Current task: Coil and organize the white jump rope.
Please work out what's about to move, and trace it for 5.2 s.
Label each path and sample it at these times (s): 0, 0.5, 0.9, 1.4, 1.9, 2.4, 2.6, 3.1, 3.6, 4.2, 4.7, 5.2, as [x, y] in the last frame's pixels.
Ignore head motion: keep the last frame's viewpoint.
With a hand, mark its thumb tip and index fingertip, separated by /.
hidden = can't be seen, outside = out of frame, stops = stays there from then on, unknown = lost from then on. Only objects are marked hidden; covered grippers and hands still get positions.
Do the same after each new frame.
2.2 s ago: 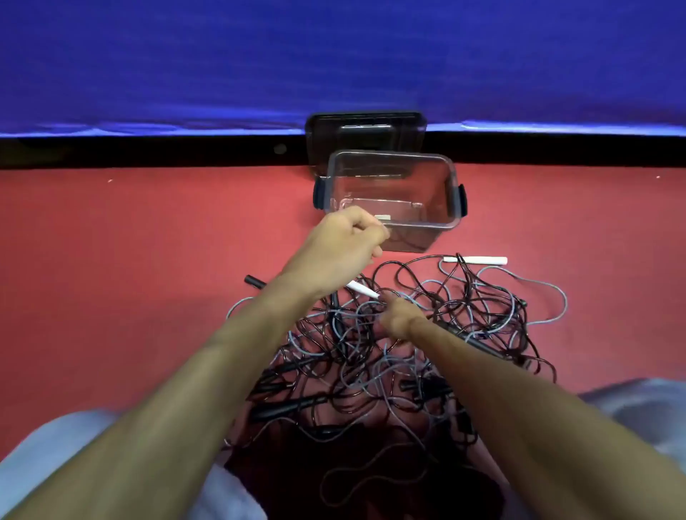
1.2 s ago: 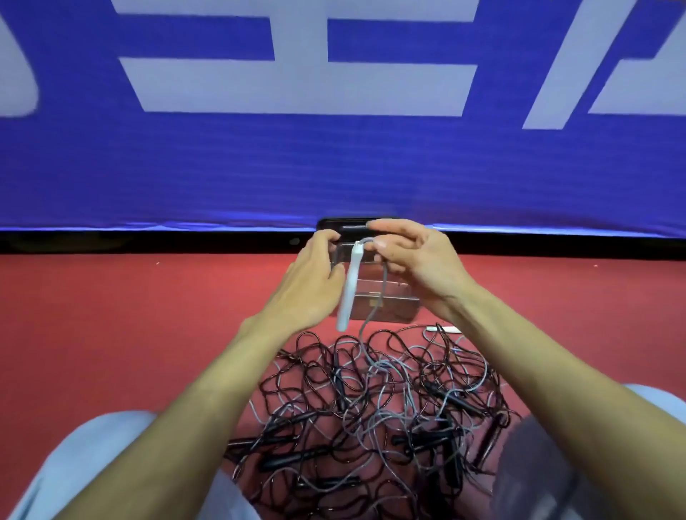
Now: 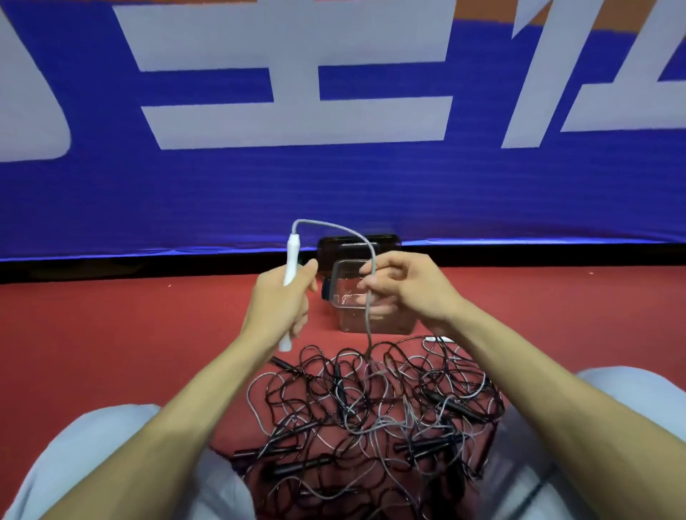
white-handled jump rope with grey cord: [292, 268] [342, 286] [315, 285] [297, 284] [372, 318] [332, 299] [316, 286] [274, 269] [337, 311] [330, 295] [291, 273] [346, 301]
left hand: [315, 259]/[312, 289] [357, 297]/[366, 303] [327, 252]/[333, 255] [298, 248]/[312, 253] [388, 337]/[404, 331] [348, 272]/[356, 274] [324, 250]/[333, 251] [272, 234]/[279, 231] [363, 306]/[376, 293] [345, 264]/[350, 264] [291, 234]/[300, 230] [368, 283]/[379, 283]
right hand: [368, 283]/[365, 277] [392, 259]/[385, 246] [361, 317]/[343, 318] [382, 277]/[377, 274] [403, 245]/[392, 226] [389, 271]/[375, 260] [382, 298]/[352, 280] [334, 311]/[327, 307] [391, 247]/[391, 245] [392, 282]/[364, 266] [370, 322]/[366, 326] [403, 251]/[394, 247]

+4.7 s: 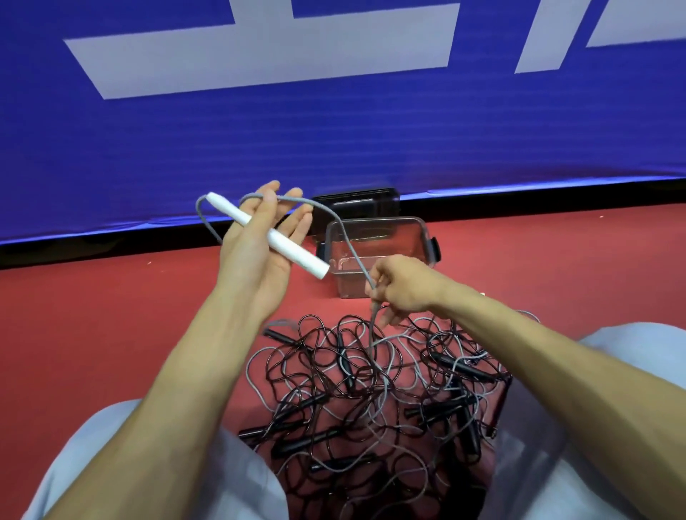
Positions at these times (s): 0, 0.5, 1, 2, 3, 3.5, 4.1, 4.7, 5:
white-handled jump rope with grey cord: [275, 240] [346, 269] [351, 270] [317, 258] [288, 240] [330, 271] [373, 282] [320, 259] [272, 243]
left hand: [270, 190]/[281, 184] [371, 245]/[384, 245] [379, 262]/[389, 271] [314, 208]/[334, 211] [285, 190]/[295, 187] [356, 238]/[357, 221] [401, 265]/[409, 240] [331, 209]/[334, 218] [250, 191]/[266, 193]
right hand: [375, 291]/[371, 296] [412, 202]/[402, 198] [417, 186]/[402, 190] [397, 192]/[391, 202] [365, 284]/[365, 272] [410, 192]/[403, 181] [415, 183]/[407, 178] [396, 275]/[373, 282] [397, 278]/[396, 283]

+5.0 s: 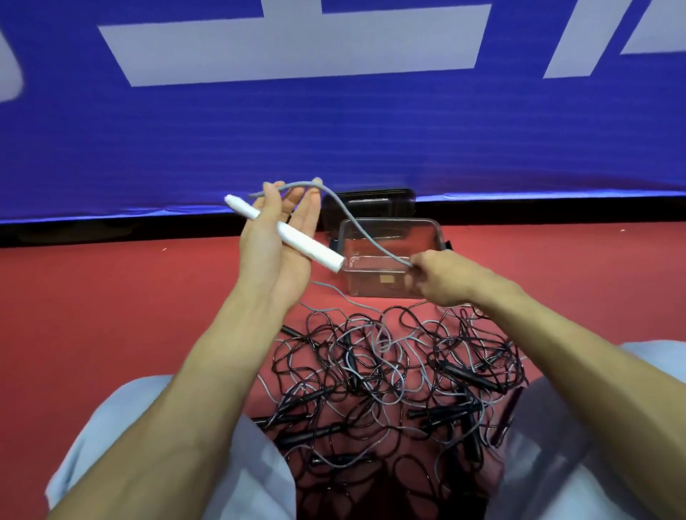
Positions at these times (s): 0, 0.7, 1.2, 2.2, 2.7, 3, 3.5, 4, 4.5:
white-handled jump rope with grey cord: [289, 236] [362, 278] [329, 250] [320, 255] [396, 278] [374, 267] [376, 237] [385, 238] [397, 228]
left hand: [271, 183]/[287, 186] [389, 262]/[404, 244] [340, 201]/[348, 206] [324, 205]/[335, 205] [424, 280]/[437, 271] [390, 249]/[395, 254] [386, 242]/[384, 233] [395, 249]/[385, 252] [404, 247]/[373, 274]
right hand: [410, 280]/[409, 285] [422, 191]/[416, 189] [413, 257]/[394, 253] [414, 232]/[417, 230] [454, 195]/[455, 185] [449, 186]/[443, 205] [396, 197]/[412, 239] [398, 197]/[402, 232] [429, 161]/[458, 192]

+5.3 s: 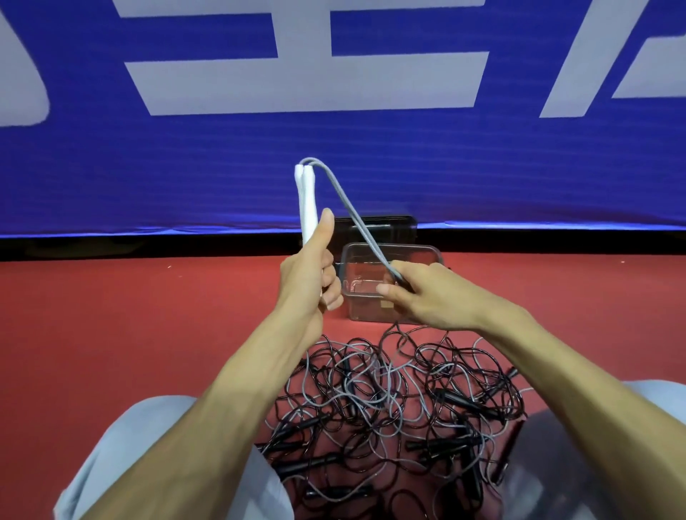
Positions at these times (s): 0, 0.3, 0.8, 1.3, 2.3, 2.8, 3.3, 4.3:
white-handled jump rope with grey cord: [310, 220] [311, 230] [316, 226] [384, 286] [358, 259] [380, 291] [411, 312] [365, 278]
left hand: [337, 210]/[319, 262] [325, 217]/[335, 265] [336, 219]/[332, 252] [383, 263]/[347, 307] [343, 237]/[330, 276] [366, 257]/[338, 298] [417, 320]/[378, 322] [356, 262]/[331, 281]
right hand: [375, 286]/[391, 294] [359, 309]/[385, 319] [376, 312]/[384, 308] [400, 284]/[409, 260] [373, 328]/[380, 320] [393, 284]/[393, 288] [400, 288]/[403, 275] [390, 294]/[380, 296]

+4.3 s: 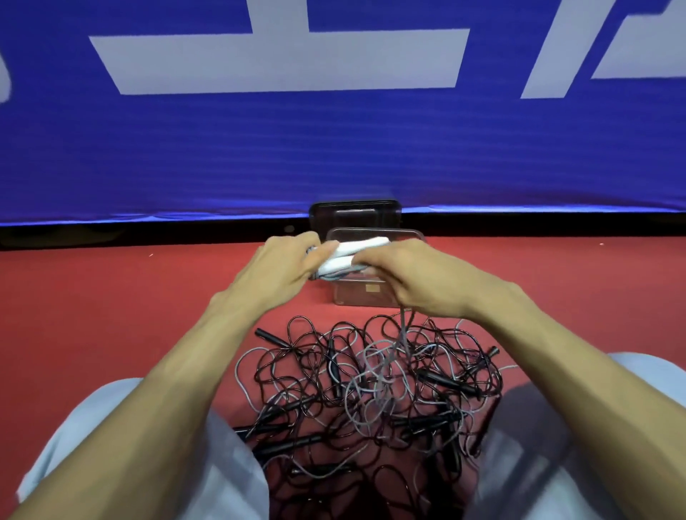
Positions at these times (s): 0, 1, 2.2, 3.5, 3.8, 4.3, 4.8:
white-handled jump rope with grey cord: [341, 258] [357, 258] [371, 291] [341, 256] [351, 275] [356, 244] [321, 231]
left hand: [332, 242]/[308, 262] [329, 251]/[358, 224] [386, 316]/[360, 286] [337, 284]/[333, 252] [370, 300]/[329, 281] [356, 265]/[359, 257] [324, 233]/[328, 232]
right hand: [364, 274]/[355, 276] [390, 202]/[355, 259] [366, 276]/[381, 250] [366, 258]/[370, 266] [363, 254]/[369, 248] [380, 242]/[380, 239] [383, 291]/[387, 287]

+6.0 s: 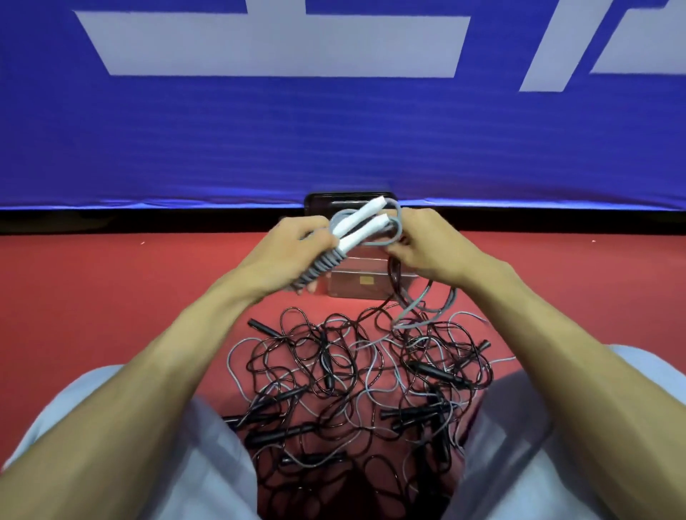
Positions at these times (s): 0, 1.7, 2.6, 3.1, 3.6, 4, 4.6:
white-handled jump rope with grey cord: [341, 242] [345, 277] [283, 218] [257, 214] [305, 221] [281, 207] [288, 216]
black jump rope: [394, 281] [417, 283] [350, 251] [348, 246] [343, 272] [319, 279] [352, 268]
left hand: [337, 242]/[333, 253] [343, 290]/[337, 275] [283, 198]/[302, 215] [254, 194]/[273, 208] [303, 196]/[323, 201] [272, 176]/[306, 180] [280, 189]/[309, 194]
right hand: [379, 242]/[376, 245] [386, 262]/[378, 253] [371, 247]/[347, 213] [362, 251]/[355, 237] [359, 240]/[361, 224] [325, 260]/[338, 255] [351, 231]/[368, 204]

